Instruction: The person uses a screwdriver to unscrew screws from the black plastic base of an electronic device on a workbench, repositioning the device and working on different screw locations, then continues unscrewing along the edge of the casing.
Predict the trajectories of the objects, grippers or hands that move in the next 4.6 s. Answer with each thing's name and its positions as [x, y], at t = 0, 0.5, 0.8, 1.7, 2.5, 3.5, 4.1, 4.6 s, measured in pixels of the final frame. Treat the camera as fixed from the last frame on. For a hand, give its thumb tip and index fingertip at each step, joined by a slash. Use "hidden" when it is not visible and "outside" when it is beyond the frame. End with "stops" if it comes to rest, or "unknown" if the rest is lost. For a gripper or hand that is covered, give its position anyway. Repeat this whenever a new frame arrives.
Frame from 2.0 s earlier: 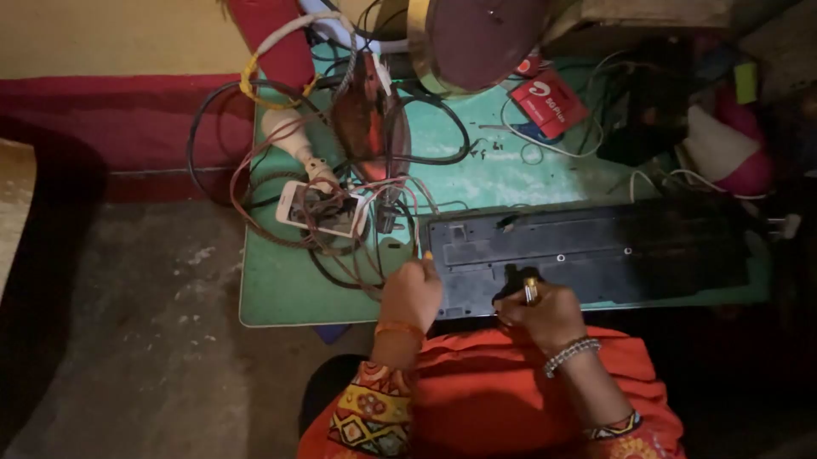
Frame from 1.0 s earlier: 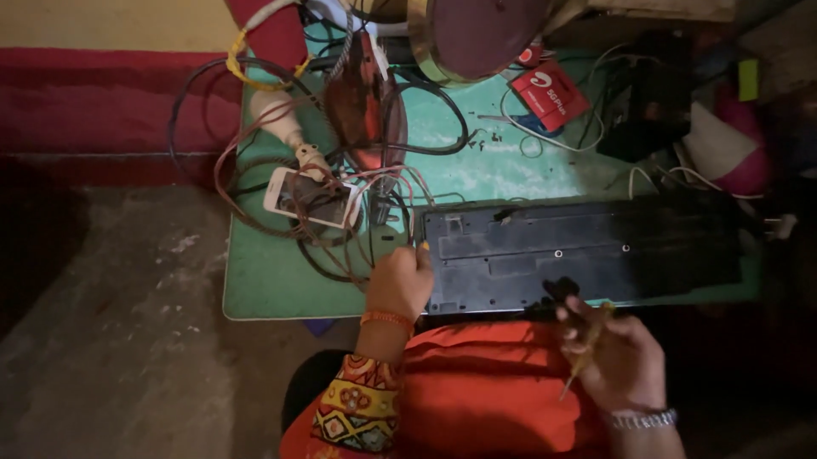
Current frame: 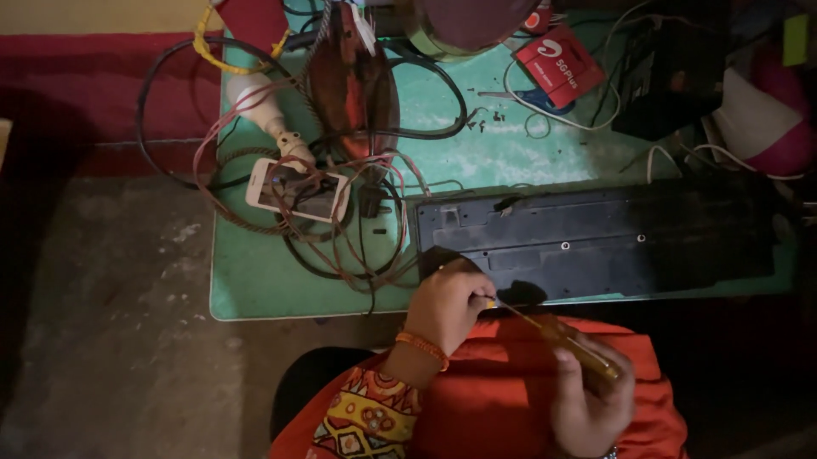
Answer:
yellow-handled screwdriver: [562, 337] [553, 338] [553, 338] [542, 309] [529, 302] [532, 305] [571, 325] [563, 329]
right hand: [564, 352]/[588, 339] [554, 350]/[574, 336] [554, 347]/[572, 334] [557, 323]/[548, 299] [520, 309]/[553, 273] [528, 326]/[554, 290] [570, 337]/[603, 324] [564, 345]/[600, 331]

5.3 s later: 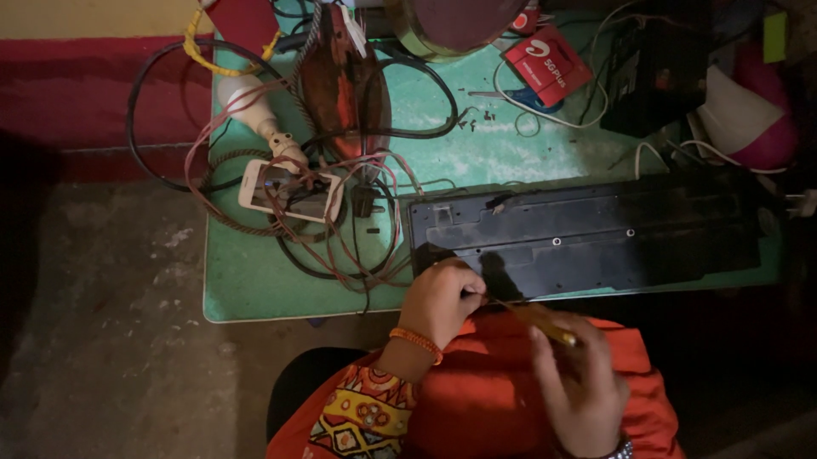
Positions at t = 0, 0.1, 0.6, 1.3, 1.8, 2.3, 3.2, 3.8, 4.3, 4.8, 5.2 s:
yellow-handled screwdriver: [539, 323] [532, 315] [511, 303] [533, 298] [606, 284] [553, 328] [534, 320] [525, 309] [515, 299] [508, 297] [502, 299]
right hand: [537, 337]/[565, 314] [536, 331]/[559, 300] [520, 319]/[522, 274] [549, 313]/[556, 267] [636, 303]/[657, 278] [579, 354]/[583, 329] [586, 353]/[564, 325] [532, 327]/[535, 290] [568, 312]/[529, 277] [550, 328]/[525, 295] [536, 325]/[517, 291]

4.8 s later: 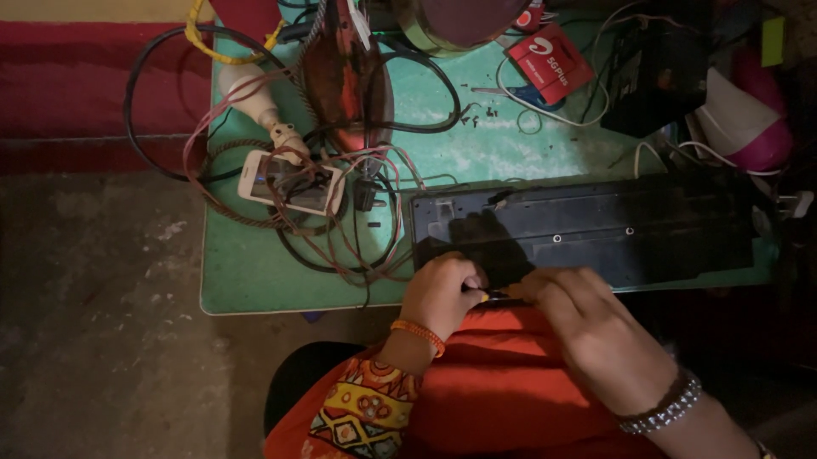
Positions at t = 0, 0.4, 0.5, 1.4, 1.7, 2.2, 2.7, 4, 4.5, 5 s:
yellow-handled screwdriver: [513, 292] [507, 294] [503, 294] [606, 314] [516, 306] [500, 302] [494, 313] [507, 308] stops
left hand: [483, 295]/[478, 288] [482, 295]/[475, 286] [482, 295]/[473, 288] [473, 258]/[473, 250] [436, 225]/[439, 221] [433, 227]/[437, 223] stops
right hand: [555, 324]/[530, 290] [540, 320]/[522, 287] [532, 321]/[518, 287] [598, 299]/[600, 281] [492, 297]/[508, 293] [486, 295]/[494, 287] [481, 305]/[485, 286] [488, 298]/[494, 287] [492, 303]/[501, 281] [488, 303]/[493, 288]

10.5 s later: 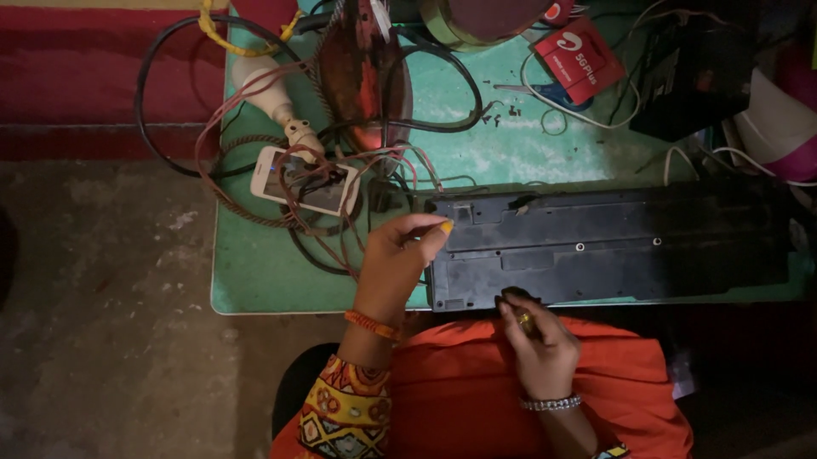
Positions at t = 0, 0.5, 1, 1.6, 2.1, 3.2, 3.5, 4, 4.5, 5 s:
left hand: [444, 228]/[450, 223] [442, 228]/[446, 224] [441, 231]/[445, 224] [442, 228]/[446, 223] [429, 234]/[426, 237] [432, 249]/[417, 254] stops

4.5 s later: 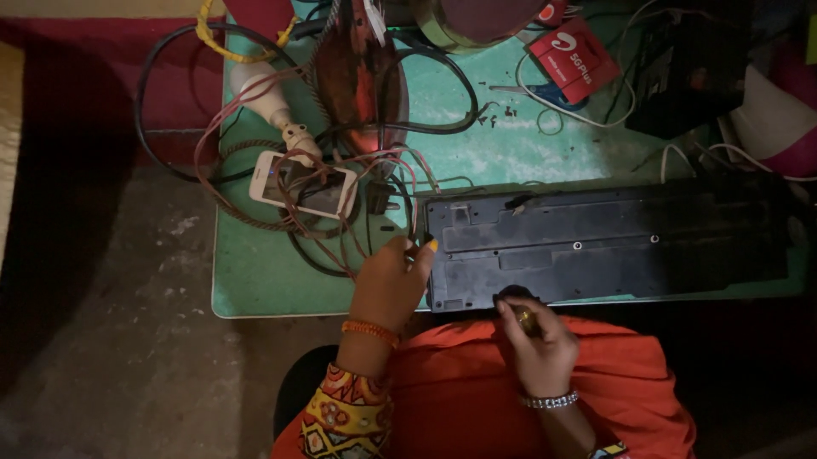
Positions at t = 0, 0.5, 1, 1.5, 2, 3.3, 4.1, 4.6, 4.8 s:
yellow-handled screwdriver: [526, 319] [520, 315] [529, 320] [524, 318] [591, 320] [592, 335] [607, 321] [662, 343] [663, 345]
left hand: [428, 249]/[418, 256] [429, 247]/[419, 258] [429, 247]/[421, 259] [426, 250]/[416, 257] [425, 246]/[413, 259] [509, 275]/[506, 265] [530, 328]/[523, 320] [497, 306]/[481, 294] [484, 313]/[475, 300]
right hand: [504, 308]/[512, 297] [504, 307]/[511, 292] [507, 313]/[517, 299] [505, 310]/[510, 296] [577, 312]/[571, 290] [566, 323]/[567, 309] [590, 312]/[582, 307] [710, 301]/[698, 299] [702, 298]/[697, 294]

